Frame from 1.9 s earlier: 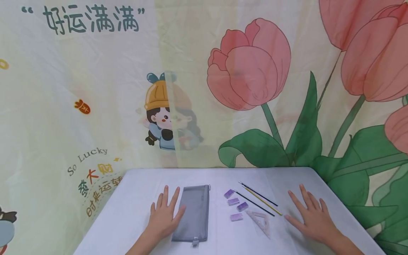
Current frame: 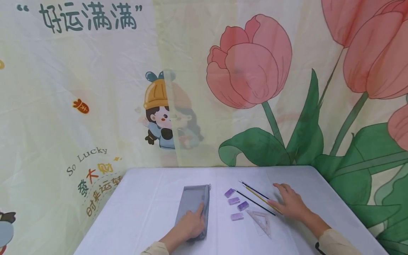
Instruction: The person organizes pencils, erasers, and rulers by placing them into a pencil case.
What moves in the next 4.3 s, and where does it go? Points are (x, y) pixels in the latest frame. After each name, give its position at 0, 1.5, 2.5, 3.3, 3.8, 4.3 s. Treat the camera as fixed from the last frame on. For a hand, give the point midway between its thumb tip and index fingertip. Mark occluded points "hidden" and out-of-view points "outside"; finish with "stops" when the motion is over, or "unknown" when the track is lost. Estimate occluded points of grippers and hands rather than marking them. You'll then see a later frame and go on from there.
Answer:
dark blue pencil: (256, 192) (258, 191) (261, 192) (260, 188) (248, 192) (236, 197)
right hand: (270, 194) (273, 206) (275, 206) (270, 204) (258, 209) (245, 214)

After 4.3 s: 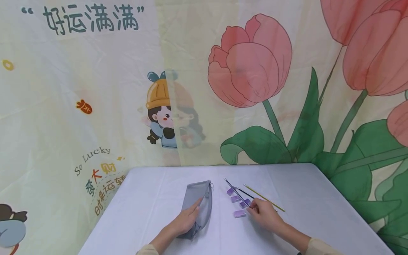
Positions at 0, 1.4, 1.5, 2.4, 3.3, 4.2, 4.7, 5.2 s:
dark blue pencil: (238, 194) (215, 205) (214, 204) (200, 203) (193, 200) hidden hidden hidden
right hand: (248, 211) (222, 220) (220, 219) (203, 217) (195, 218) (199, 216) (202, 220) (209, 223)

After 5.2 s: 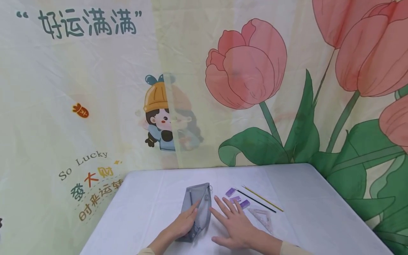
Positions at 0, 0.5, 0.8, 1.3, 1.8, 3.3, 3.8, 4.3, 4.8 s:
yellow pencil: (263, 198) (263, 198) (263, 198) (263, 198) (263, 198) (263, 198) (259, 192) (257, 194) (258, 190)
right hand: (209, 224) (223, 217) (234, 213) (250, 210) (263, 205) (273, 197) (273, 204) stops

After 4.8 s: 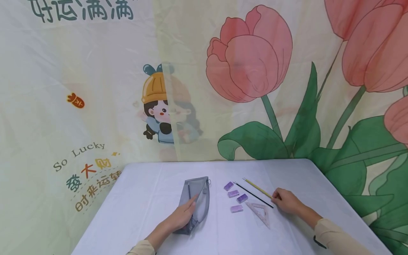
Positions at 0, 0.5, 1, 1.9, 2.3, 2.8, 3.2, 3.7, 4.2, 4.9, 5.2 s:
yellow pencil: (259, 189) (260, 190) (263, 187) (246, 186) (235, 185) (222, 195) (214, 199) (204, 200) (195, 203) (191, 208) hidden
right hand: (272, 200) (273, 201) (274, 198) (258, 198) (246, 198) (233, 207) (226, 214) (212, 210) (200, 210) (195, 215) (201, 212)

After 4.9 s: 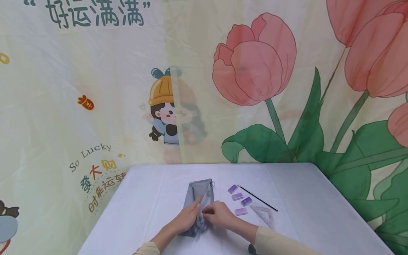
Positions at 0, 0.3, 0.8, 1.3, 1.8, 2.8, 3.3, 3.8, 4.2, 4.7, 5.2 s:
right hand: (200, 216) (206, 214) (211, 220) (225, 213) (245, 204) (268, 197) (269, 198) (269, 204) (269, 207) stops

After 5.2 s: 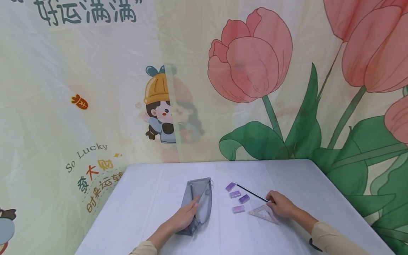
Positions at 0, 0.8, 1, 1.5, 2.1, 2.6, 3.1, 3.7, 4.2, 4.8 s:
dark green pencil: (253, 193) (256, 188) (256, 185) (256, 184) (250, 185) (236, 192) (224, 201) (212, 200) (206, 202) (199, 205)
right hand: (266, 203) (268, 200) (268, 197) (266, 197) (259, 199) (247, 207) (237, 215) (221, 212) (211, 212) (201, 214)

